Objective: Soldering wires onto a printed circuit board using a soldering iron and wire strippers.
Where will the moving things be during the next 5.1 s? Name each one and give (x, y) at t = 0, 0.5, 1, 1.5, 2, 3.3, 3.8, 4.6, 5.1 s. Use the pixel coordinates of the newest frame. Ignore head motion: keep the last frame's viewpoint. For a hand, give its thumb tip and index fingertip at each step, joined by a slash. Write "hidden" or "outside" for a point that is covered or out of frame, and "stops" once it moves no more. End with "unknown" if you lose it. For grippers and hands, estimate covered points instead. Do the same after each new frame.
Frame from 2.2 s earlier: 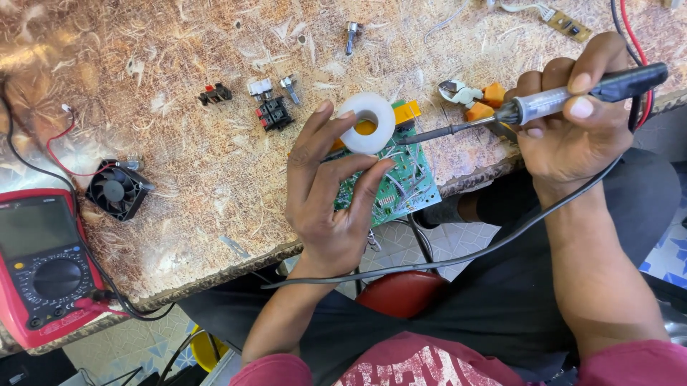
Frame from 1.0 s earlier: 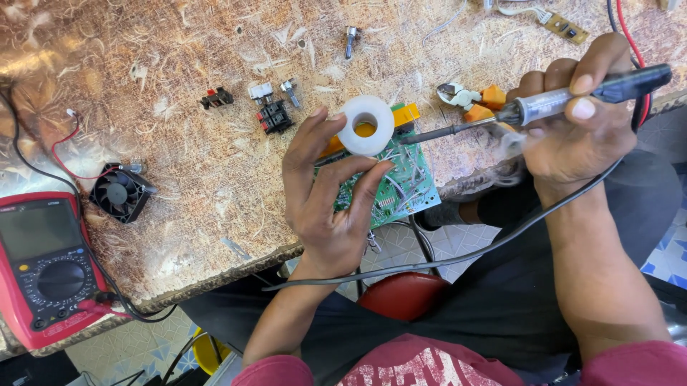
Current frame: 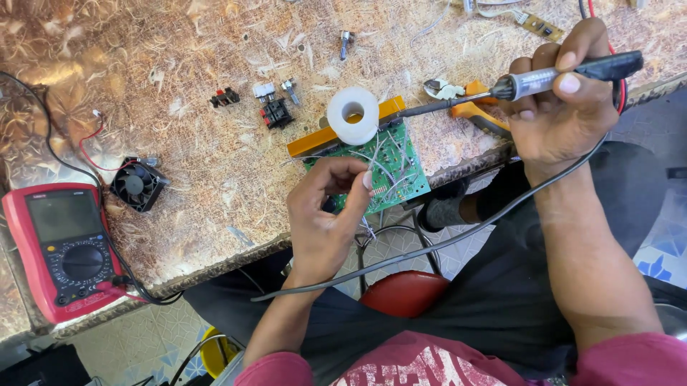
soldering iron: (532, 84) (535, 82) (519, 92) (512, 95) (509, 98) (537, 79) (631, 90) hidden hidden
thin grey wire: (374, 163) (376, 165) (378, 165) (376, 165) (376, 165) (367, 173) (380, 259) (346, 209) (343, 200)
left hand: (367, 176)/(369, 176) (365, 167)/(368, 165) (363, 169)/(367, 169) (362, 166)/(364, 166) (361, 164)/(363, 165) (360, 181)/(359, 176) (393, 275)/(399, 269) (343, 201)/(340, 197) (342, 203)/(329, 210)
right hand: (557, 81)/(562, 72) (559, 79)/(565, 71) (544, 87)/(551, 78) (535, 92)/(545, 80) (531, 97)/(544, 82) (559, 82)/(564, 69) (574, 92)/(567, 107) (598, 95)/(581, 112) (602, 94)/(583, 112)

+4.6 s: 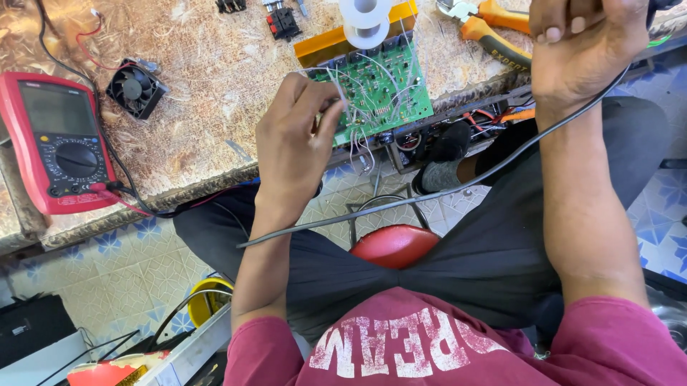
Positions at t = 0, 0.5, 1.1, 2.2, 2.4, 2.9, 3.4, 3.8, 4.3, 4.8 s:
soldering iron: hidden hidden outside (440, 85) (450, 88) (426, 118) (403, 116) (399, 115) (404, 119) (395, 124)
thin grey wire: (347, 113) (343, 107) (341, 92) (370, 131) (379, 131) (372, 125) (361, 129) (360, 129) (371, 129) (377, 126)
left hand: (344, 102)/(342, 97) (343, 111)/(329, 115) (278, 83)/(290, 105) (359, 148)/(370, 138) (367, 151)/(379, 143) (356, 150)/(362, 141) (360, 157)/(365, 151) (363, 161)/(372, 157) stops
right hand: outside/(591, 30) outside/(593, 28) outside/(575, 31) (371, 144)/(395, 127) (371, 149)/(401, 133) (372, 143)/(380, 149) (374, 159)/(371, 149) (375, 159)/(375, 154) (383, 161)/(385, 157) (376, 165)/(381, 167)

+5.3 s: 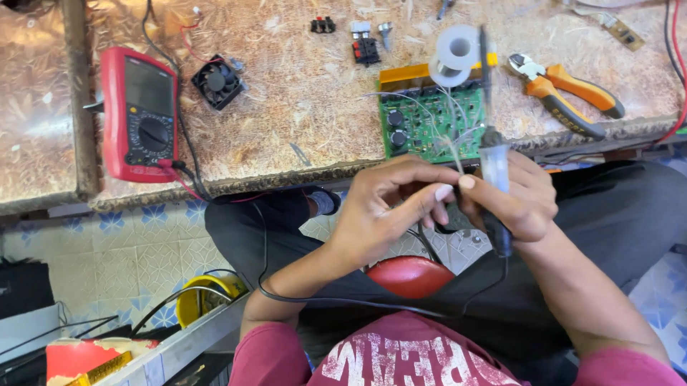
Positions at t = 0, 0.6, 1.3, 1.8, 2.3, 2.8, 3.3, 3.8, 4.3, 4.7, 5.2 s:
soldering iron: (494, 164) (528, 124) (497, 139) (468, 136) (474, 120) (488, 120) (488, 127) (475, 143) (469, 169) (380, 261) (268, 82)
soldering iron stand with coil holder: hidden hidden outside outside outside outside (288, 61) (294, 61) stops
thin grey wire: (456, 161) (479, 139) (451, 142) (434, 139) (440, 129) (451, 130) (453, 136) (440, 152) (409, 175) stops
left hand: (446, 190)/(459, 180) (315, 302)/(320, 303) outside outside outside (134, 15)/outside (312, 99)/(244, 86) (407, 159)/(421, 140) (346, 129)/(354, 116) (217, 351)/(245, 329) outside/(305, 352)
right hand: (461, 186)/(463, 179) (489, 162)/(500, 152) (464, 164)/(462, 161) (439, 154)/(438, 154) (447, 158)/(446, 148) (465, 156)/(464, 155) (467, 165)/(464, 164) (454, 178)/(453, 173) (430, 230)/(433, 203) (364, 292)/(360, 281) (268, 152)/(239, 129)

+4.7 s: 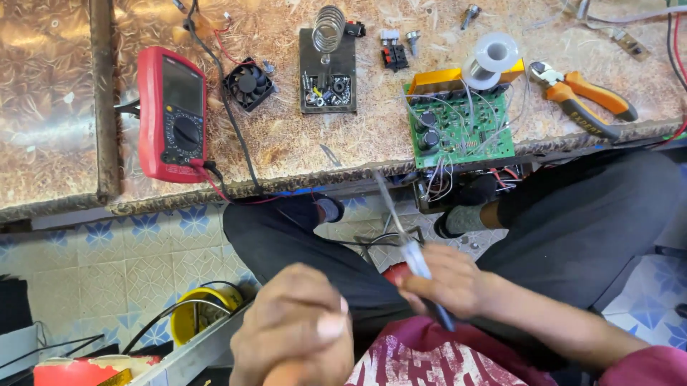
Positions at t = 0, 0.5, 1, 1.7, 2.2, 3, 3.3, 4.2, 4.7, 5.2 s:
soldering iron: (415, 259) (314, 89) (332, 72) (341, 67) (377, 134) stops
orange-handled cutting pliers: (568, 88) (568, 88) (568, 88) (568, 88) (568, 88) (568, 88) (568, 88) (542, 249) (520, 265) (508, 252)
thin grey wire: (441, 177) (441, 177) (441, 177) (441, 177) (441, 177) (461, 176) (467, 200) (461, 211) (461, 215) (450, 214)
left hand: (324, 331)/(335, 313) (359, 372)/(393, 336) (444, 236)/(452, 231) (381, 193)/(390, 189) (405, 180)/(414, 182) (477, 199)/(487, 189) (490, 243)/(499, 235) (482, 243)/(479, 241) (483, 239)/(478, 237) (476, 240)/(473, 247)
right hand: (404, 289)/(400, 279) (317, 149)/(296, 125) (329, 93)/(311, 38) (349, 87)/(351, 82) (367, 121)/(361, 113) (476, 198)/(471, 193) (598, 124)/(622, 97) (509, 261)/(513, 259) (475, 256)/(476, 255) (467, 257)/(466, 250)

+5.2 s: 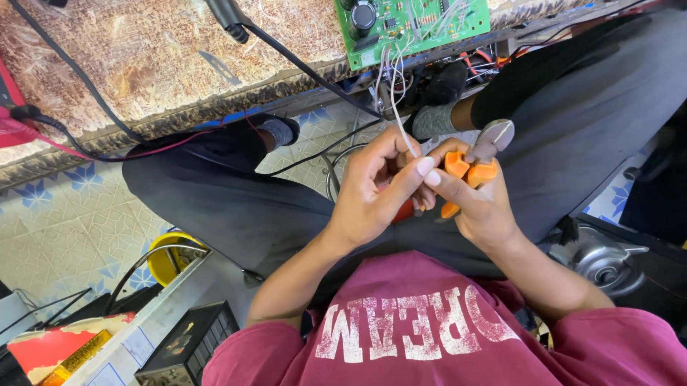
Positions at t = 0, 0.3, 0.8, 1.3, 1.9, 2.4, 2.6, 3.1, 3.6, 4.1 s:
orange-handled cutting pliers: (472, 168) (443, 184) (439, 187) (440, 187) (441, 185) (444, 183) (448, 182) (451, 173) (463, 161) (454, 167)
thin grey wire: (400, 125) (382, 124) (393, 125) (399, 120) (403, 119) (401, 116) (400, 115) (396, 117) (404, 117) (392, 117)
left hand: (429, 164)/(426, 172) (409, 149)/(410, 168) (419, 156)/(417, 178) (421, 154)/(419, 178) (424, 153)/(418, 177) (423, 151)/(419, 175) (424, 155)/(425, 175) (420, 152)/(427, 172) (425, 155)/(431, 183) (422, 153)/(425, 170)
right hand: (422, 181)/(422, 171) (412, 194)/(408, 181) (415, 193)/(422, 188) (413, 194)/(422, 189) (413, 191)/(424, 182) (419, 190)/(434, 179) (421, 185)/(441, 176) (438, 170)/(445, 162) (451, 133)/(457, 131) (437, 170)/(440, 156)

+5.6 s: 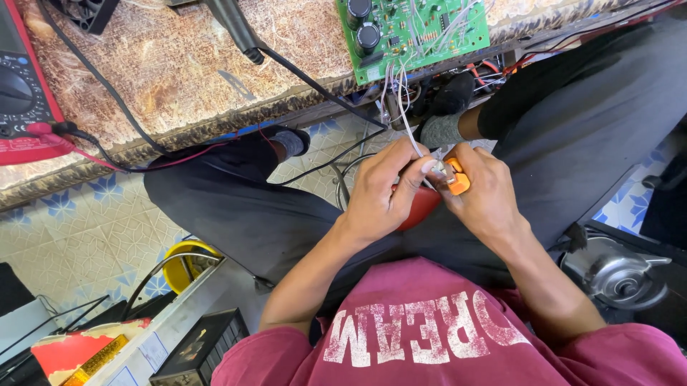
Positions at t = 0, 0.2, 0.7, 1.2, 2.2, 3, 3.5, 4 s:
orange-handled cutting pliers: (454, 177) (453, 178) (466, 155) (493, 92) outside stops
thin grey wire: (407, 127) (399, 125) (392, 125) (402, 112) (396, 52) (408, 48) (397, 40) (394, 38)
left hand: (430, 158)/(432, 170) (425, 157)/(428, 175) (417, 155)/(427, 173) (427, 136)/(436, 154) (416, 73)/(429, 100) (428, 77)/(415, 82) (422, 84)/(427, 61) (406, 78)/(410, 59)
right hand: (438, 178)/(447, 168) (432, 180)/(442, 171) (438, 143)/(457, 138) outside (427, 81)/(428, 79) (441, 66)/(438, 66) (429, 65)/(425, 65) (417, 60)/(414, 65)

